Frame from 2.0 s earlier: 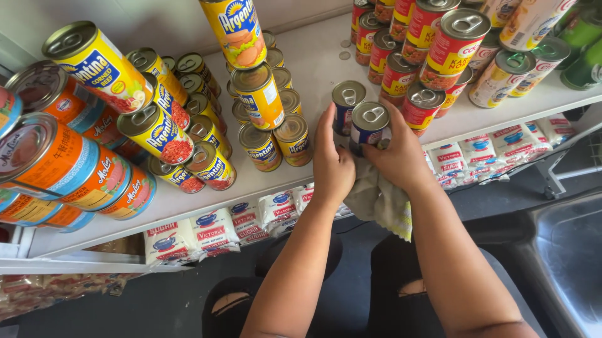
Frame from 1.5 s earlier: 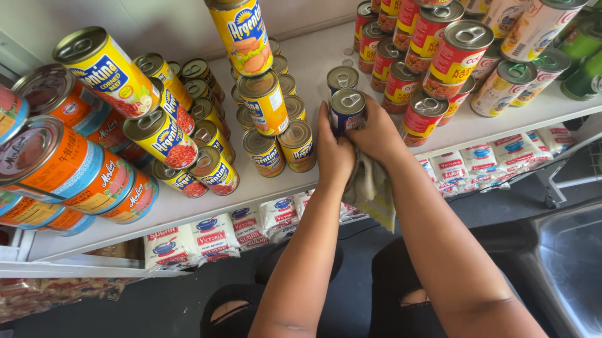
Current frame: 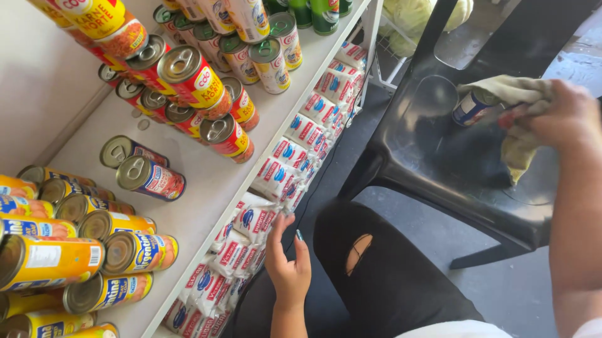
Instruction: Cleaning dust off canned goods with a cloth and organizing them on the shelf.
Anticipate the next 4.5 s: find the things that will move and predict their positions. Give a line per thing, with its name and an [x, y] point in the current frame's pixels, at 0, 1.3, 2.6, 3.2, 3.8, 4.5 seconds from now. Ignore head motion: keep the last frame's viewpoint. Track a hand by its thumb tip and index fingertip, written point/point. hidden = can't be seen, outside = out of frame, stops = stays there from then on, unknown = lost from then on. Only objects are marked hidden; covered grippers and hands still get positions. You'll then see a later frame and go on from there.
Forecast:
grey and yellow cleaning cloth: [515, 117] [255, 269] [204, 294] [313, 258] [278, 251] [276, 244]
blue pull-tab can: hidden [276, 281] [245, 305] [209, 265] [168, 197] [166, 195]
left hand: [298, 237]/[281, 215] [295, 291]/[260, 244] [227, 310]/[208, 276] [216, 279]/[180, 258] [195, 198]/[129, 205] [195, 201]/[126, 212]
right hand: [512, 119]/[540, 98] [265, 267]/[258, 256] [245, 323]/[217, 281] [295, 224]/[288, 227] [231, 230]/[196, 178] [227, 227]/[190, 181]

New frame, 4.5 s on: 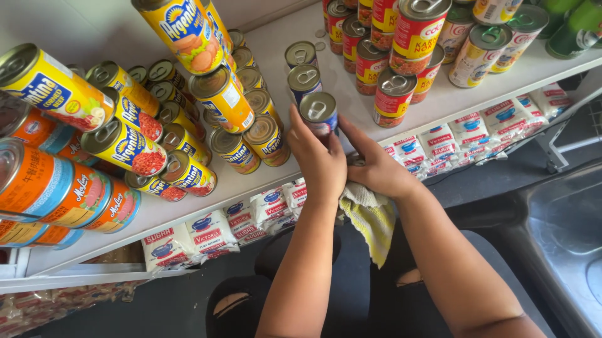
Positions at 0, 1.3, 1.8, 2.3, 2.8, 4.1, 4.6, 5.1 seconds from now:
grey and yellow cleaning cloth: [369, 214] hidden [500, 232] [388, 226] [376, 234] [313, 232] [390, 224] [362, 202]
blue pull-tab can: hidden hidden hidden [356, 248] [333, 257] [280, 229] [321, 169] [325, 127]
left hand: [334, 134]/[291, 107] [403, 212]/[372, 168] [420, 258]/[420, 208] [384, 271]/[376, 209] [365, 274]/[355, 206] [297, 231]/[304, 208] [349, 179]/[320, 148] [346, 137]/[310, 112]

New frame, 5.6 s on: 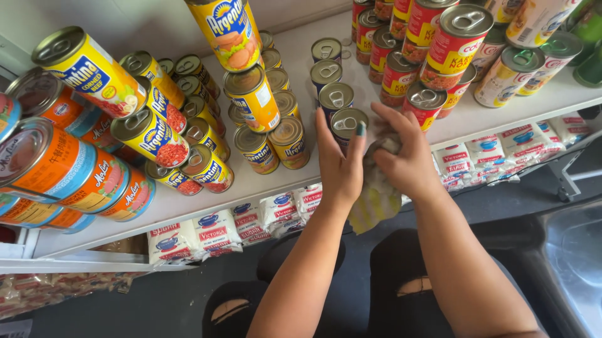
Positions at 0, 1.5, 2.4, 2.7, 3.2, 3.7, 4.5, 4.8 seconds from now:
grey and yellow cleaning cloth: [376, 192] [368, 155] [359, 205] [359, 205] [375, 200] [422, 233] [423, 167] [424, 160]
blue pull-tab can: [326, 74] [323, 74] [326, 87] stops
blue pull-tab can: [336, 98] [334, 96] [335, 99] [335, 113] stops
blue pull-tab can: [348, 129] [343, 127] [352, 130] [349, 145] stops
red and yellow can: [457, 38] [457, 38] [457, 38] [457, 38] [457, 38] [468, 24] hidden hidden
left hand: [360, 131]/[320, 106] [331, 108]/[316, 87] [329, 113]/[318, 91] [328, 115]/[314, 96] [368, 175]/[325, 137] [424, 206]/[410, 194] [438, 159]/[436, 150] [437, 156]/[437, 145]
right hand: [377, 150]/[375, 105] [362, 51]/[334, 62] [364, 157]/[371, 106] [374, 161]/[384, 127] [379, 216]/[383, 201] [431, 44]/outside unknown

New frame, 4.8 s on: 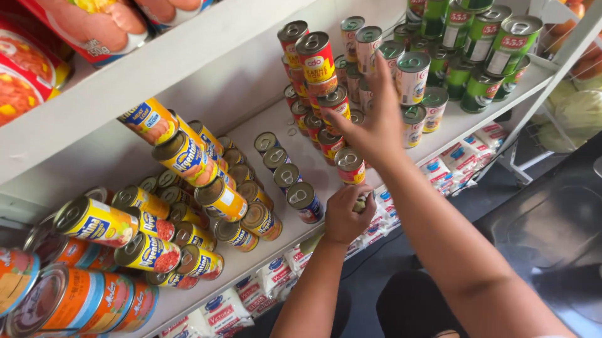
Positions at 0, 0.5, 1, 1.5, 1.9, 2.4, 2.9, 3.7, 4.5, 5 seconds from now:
grey and yellow cleaning cloth: [360, 203] [358, 204] [467, 253] [472, 264] [431, 232] [352, 219] [354, 220] [462, 288] [353, 200] [466, 300]
red and yellow can: [315, 56] [324, 50] [586, 230] outside outside stops
red and yellow can: [322, 86] [329, 80] [581, 256] outside outside stops
red and yellow can: [294, 41] [294, 41] [294, 41] [294, 41] [294, 41] [291, 51] [353, 100] [595, 275] outside outside
red and yellow can: hidden hidden [317, 69] [317, 69] [317, 69] [296, 78] [359, 131] outside outside outside
red and yellow can: [350, 166] [350, 166] [350, 166] [350, 166] [350, 166] [350, 166] [350, 166] [350, 166] [362, 177] outside
red and yellow can: [372, 145] [372, 145] [372, 145] [372, 145] [372, 145] [372, 145] [372, 145] [372, 145] [392, 152] outside
left hand: [372, 195]/[368, 187] [371, 197]/[367, 188] [488, 252]/[466, 207] [591, 277]/[584, 235] [448, 226]/[446, 207] [368, 213]/[360, 204] [374, 222]/[362, 200] [568, 300]/[561, 250] [371, 190]/[342, 171] [569, 327]/[574, 284]
right hand: [333, 116]/[382, 55] [319, 84]/[346, 56] [535, 246]/[583, 225] outside [544, 231]/outside [278, 78]/[318, 44] [346, 135]/[367, 107] outside [376, 170]/[409, 140] outside

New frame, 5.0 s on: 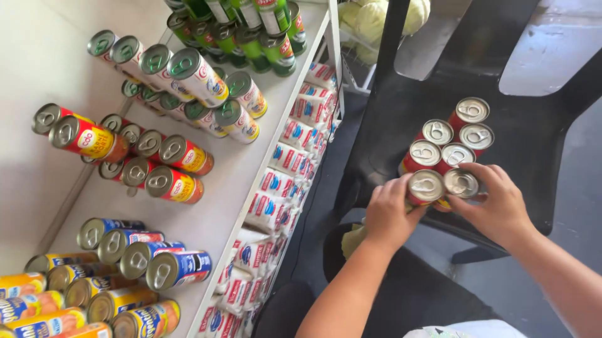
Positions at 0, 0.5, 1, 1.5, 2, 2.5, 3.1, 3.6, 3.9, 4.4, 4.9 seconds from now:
grey and yellow cleaning cloth: [354, 240] [292, 199] [279, 249] [337, 252] [402, 257] [270, 231] [270, 221] [270, 214] [269, 215] [265, 221] [267, 221]
red and yellow can: [425, 188] [431, 169] stops
red and yellow can: [173, 185] [173, 185] [162, 197] [283, 213] [437, 175] hidden hidden [480, 170] stops
red and yellow can: [185, 155] [185, 155] [169, 174] [321, 188] [480, 179] hidden hidden [516, 175] stops
red and yellow can: [85, 137] [85, 137] [85, 137] [85, 137] [85, 137] [85, 137] [250, 158] [391, 176] [413, 165] hidden hidden
red and yellow can: [52, 119] [52, 119] [52, 119] [52, 119] [52, 119] [52, 119] [64, 108] [379, 149] [407, 140] hidden hidden
red and yellow can: [138, 173] [138, 173] [138, 173] [138, 173] [138, 173] [138, 173] [138, 173] [138, 173] [138, 173] [138, 173] [150, 193]
red and yellow can: [150, 144] [150, 144] [150, 144] [150, 144] [150, 144] [150, 144] [150, 144] [150, 144] [150, 144] [150, 144] [169, 175]
left hand: [424, 208]/[408, 175] [293, 186]/[280, 174] [204, 197]/[156, 224] [300, 212]/[261, 197] [426, 198]/[409, 161] [249, 190]/[224, 182] [242, 187]/[237, 184] [243, 187]/[232, 182] [242, 188]/[231, 184] [202, 190]/[153, 209] [192, 181]/[148, 208]
right hand: [445, 201]/[454, 166] [360, 185]/[370, 151] [162, 223]/[142, 179] [317, 213]/[291, 188] [472, 194]/[488, 160] [158, 186]/[134, 131] [88, 133]/[82, 117] [372, 159]/[362, 133] [396, 161]/[393, 133] [193, 171]/[165, 130] [185, 180]/[161, 150]

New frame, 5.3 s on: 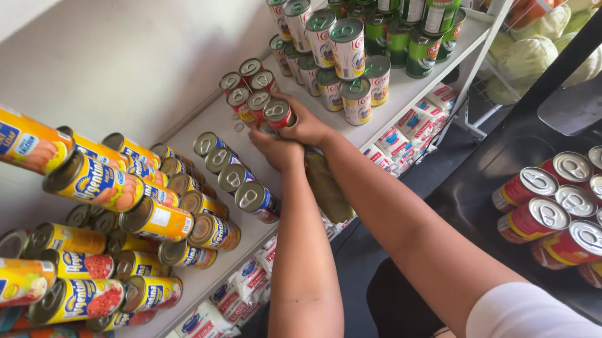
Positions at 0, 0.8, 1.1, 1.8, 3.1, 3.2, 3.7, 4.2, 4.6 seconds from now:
grey and yellow cleaning cloth: [325, 186] [389, 216] [493, 301] [421, 221] [330, 200] [332, 203] [323, 195] stops
red and yellow can: [261, 105] [362, 153] [515, 233] hidden hidden hidden hidden hidden hidden
red and yellow can: [279, 115] [350, 121] [515, 199] hidden hidden hidden hidden hidden hidden
red and yellow can: [240, 101] [240, 101] [240, 101] [240, 101] [277, 149] [282, 147] [292, 152] [287, 148] [287, 147]
red and yellow can: [263, 83] [263, 83] [263, 83] [263, 83] [276, 137] stops
red and yellow can: [231, 84] [231, 84] [231, 84] [231, 84] [262, 115] [266, 114] [267, 126] stops
red and yellow can: [251, 69] [251, 69] [251, 69] [251, 69] [251, 69] [251, 69] [251, 69] [261, 101] [290, 115]
left hand: [287, 124]/[247, 123] [366, 159]/[333, 135] [524, 251]/[498, 200] [424, 196]/[416, 169] [294, 154]/[241, 153] [293, 154]/[246, 153] [295, 152]/[263, 149] stops
right hand: [280, 131]/[272, 91] [342, 173]/[371, 105] [485, 237]/[516, 193] [471, 185]/[494, 145] [261, 131]/[254, 100] [264, 133]/[255, 95] [269, 138]/[264, 115] [251, 111]/[264, 113] [278, 112]/[275, 108]

